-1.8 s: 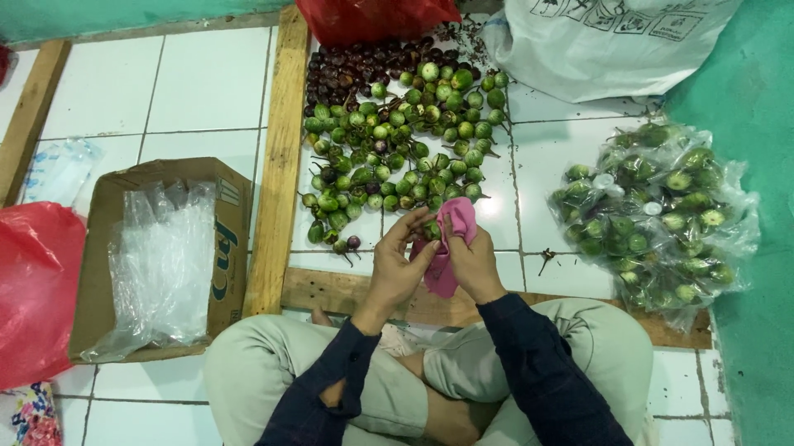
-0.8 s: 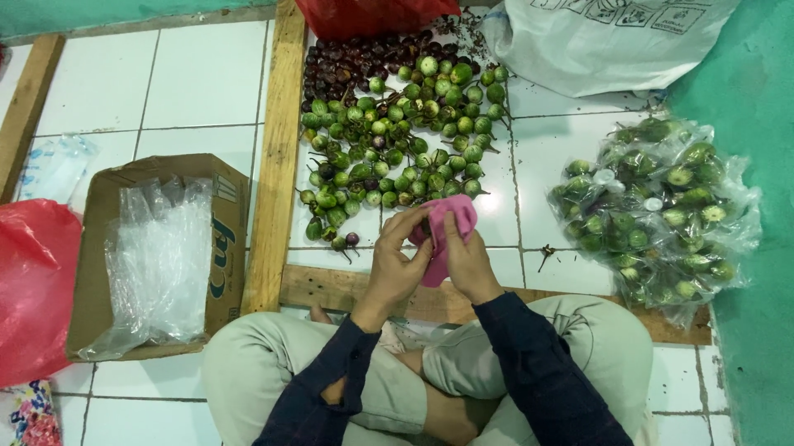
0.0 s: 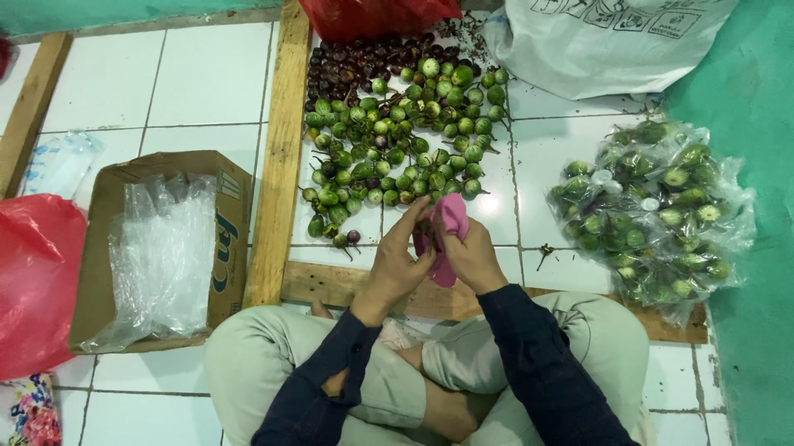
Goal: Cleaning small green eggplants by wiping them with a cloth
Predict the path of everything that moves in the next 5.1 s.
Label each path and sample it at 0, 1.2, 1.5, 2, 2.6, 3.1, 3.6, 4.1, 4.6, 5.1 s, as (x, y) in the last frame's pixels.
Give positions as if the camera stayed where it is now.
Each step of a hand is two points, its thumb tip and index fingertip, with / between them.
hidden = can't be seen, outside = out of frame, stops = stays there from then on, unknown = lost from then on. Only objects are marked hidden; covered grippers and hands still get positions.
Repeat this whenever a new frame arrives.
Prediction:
pink cloth: (448, 230) (453, 260) (458, 260) (465, 256) (461, 255) (466, 252) (454, 246) (467, 245) (468, 241) (461, 246)
round pale green eggplant: (428, 225) hidden hidden hidden (378, 288) stops
small dark green eggplant: (330, 229) (330, 229) (330, 229) (330, 229) (329, 227) (373, 222) (404, 228) (442, 236) stops
left hand: (433, 248)/(428, 197) (388, 277)/(379, 276) (383, 289)/(380, 289) (383, 255)/(361, 259) (351, 237)/(332, 228) (395, 217)/(387, 211) (443, 273)/(443, 218) (448, 253)/(443, 222) (453, 253)/(454, 228) (452, 245)/(448, 223)
right hand: (441, 223)/(440, 238) (454, 242)/(457, 245) (454, 242)/(459, 245) (464, 240)/(465, 241) (461, 237)/(460, 244) (469, 228)/(454, 230) (451, 254)/(449, 244) (466, 236)/(455, 241) (464, 221)/(451, 241) (460, 224)/(445, 236)

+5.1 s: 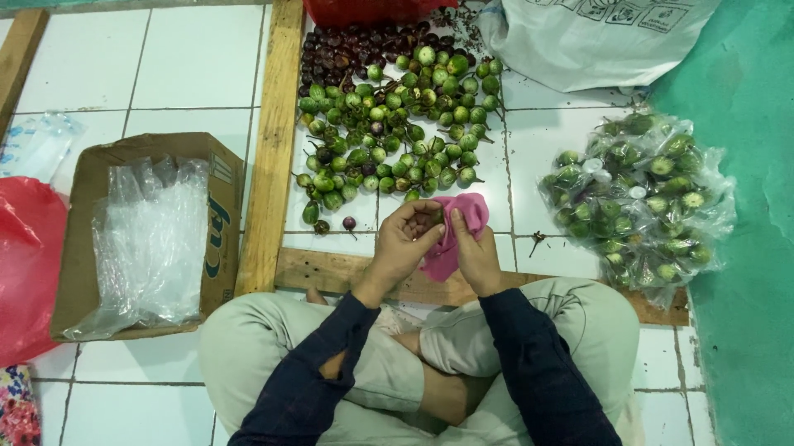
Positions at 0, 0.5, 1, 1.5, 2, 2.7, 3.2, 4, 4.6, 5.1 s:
left hand: (445, 229)/(441, 207) (445, 238)/(443, 207) (444, 240)/(444, 215) (436, 239)/(439, 207) (432, 225)/(436, 209) (436, 234)/(436, 204) (441, 231)/(438, 208) (443, 233)/(445, 211) (447, 229)/(441, 213) (432, 224)/(425, 209)
right hand: (453, 207)/(438, 219) (445, 215)/(441, 228) (441, 218)/(436, 224) (435, 222)/(436, 233) (455, 214)/(448, 233) (450, 220)/(434, 244) (451, 216)/(446, 244) (457, 213)/(449, 230) (459, 210)/(453, 226) (468, 208)/(458, 218)

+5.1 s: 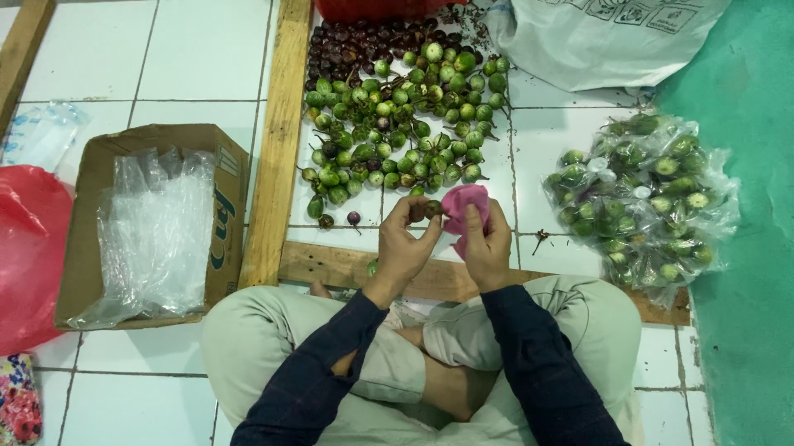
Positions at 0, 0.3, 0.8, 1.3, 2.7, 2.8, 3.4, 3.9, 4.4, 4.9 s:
pink cloth: (464, 212) (462, 213) (491, 212) (464, 230) (445, 243) (448, 242) (466, 233) (478, 230) (465, 227) (460, 221)
small dark green eggplant: (433, 209) (439, 222) (444, 222) (454, 221) (363, 236) (351, 241) (354, 273) stops
oval green eggplant: (315, 206) (315, 206) (315, 206) (315, 206) (315, 206) (315, 206) (315, 206) (315, 206) (335, 203) (361, 199)
left hand: (439, 218)/(431, 204) (455, 236)/(449, 221) (452, 231)/(447, 217) (453, 230)/(455, 211) (381, 236)/(371, 228) (361, 245)/(356, 240) (358, 259)/(341, 262) (352, 250)/(329, 245) (317, 216)/(319, 221) (384, 209)/(374, 198)
right hand: (476, 202)/(465, 212) (442, 218)/(453, 195) (497, 195)/(493, 194) (460, 210)/(453, 218) (450, 216)/(449, 228) (454, 217)/(453, 227) (474, 211)/(470, 223) (488, 206)/(482, 224) (475, 201)/(470, 220) (486, 196)/(456, 215)

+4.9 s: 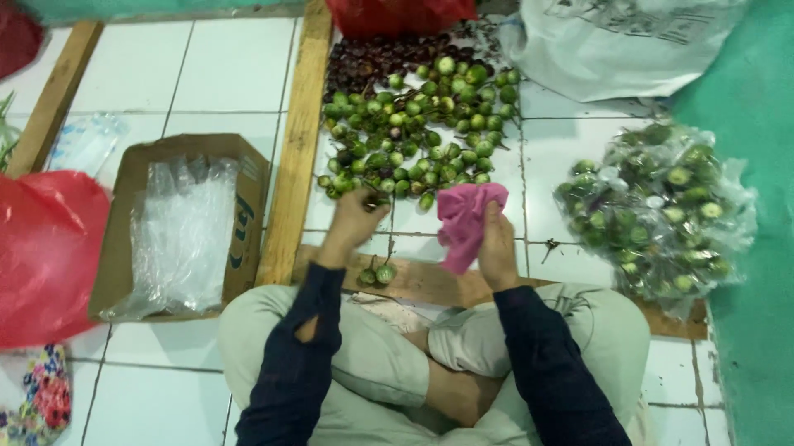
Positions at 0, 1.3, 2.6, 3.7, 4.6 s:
pink cloth: (465, 221) (456, 231) (461, 235) (461, 233) (458, 241)
oval green eggplant: (372, 201) (439, 213) (444, 218) stops
left hand: (394, 210)/(385, 200) (436, 222)/(440, 200) (449, 228)/(448, 201) (444, 223)/(442, 215) (450, 232)/(449, 209)
right hand: (491, 195)/(461, 215) (466, 215)/(443, 221) (456, 215)/(450, 219) (455, 214)/(452, 216) (468, 212)/(445, 230)

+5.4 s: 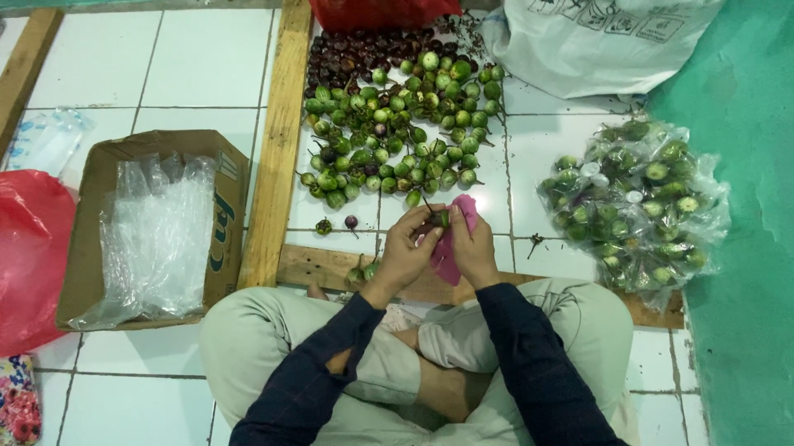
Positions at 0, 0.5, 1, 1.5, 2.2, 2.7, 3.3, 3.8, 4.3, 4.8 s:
pink cloth: (454, 233) (449, 221) (457, 231) (461, 224) (461, 216) (437, 218) (440, 216) (445, 215) (457, 221) (457, 222)
oval green eggplant: (442, 218) (435, 216) (445, 218) (438, 210) (439, 215) (433, 209) (426, 203) (430, 200) (439, 219) (442, 219)
left hand: (441, 229)/(445, 212) (439, 227)/(440, 203) (442, 227)/(444, 205) (431, 210)/(433, 199) (433, 215)/(441, 194) (419, 211)/(417, 196) (421, 211)/(422, 196) (429, 209)/(430, 193) (434, 213)/(440, 204) (445, 222)/(445, 207)
right hand: (455, 209)/(446, 221) (449, 211)/(436, 212) (461, 202)/(441, 221) (474, 194)/(451, 209) (465, 191)/(447, 204) (416, 236)/(421, 202) (425, 220)/(429, 190) (439, 218)/(439, 185) (446, 202)/(436, 205) (454, 198)/(443, 211)

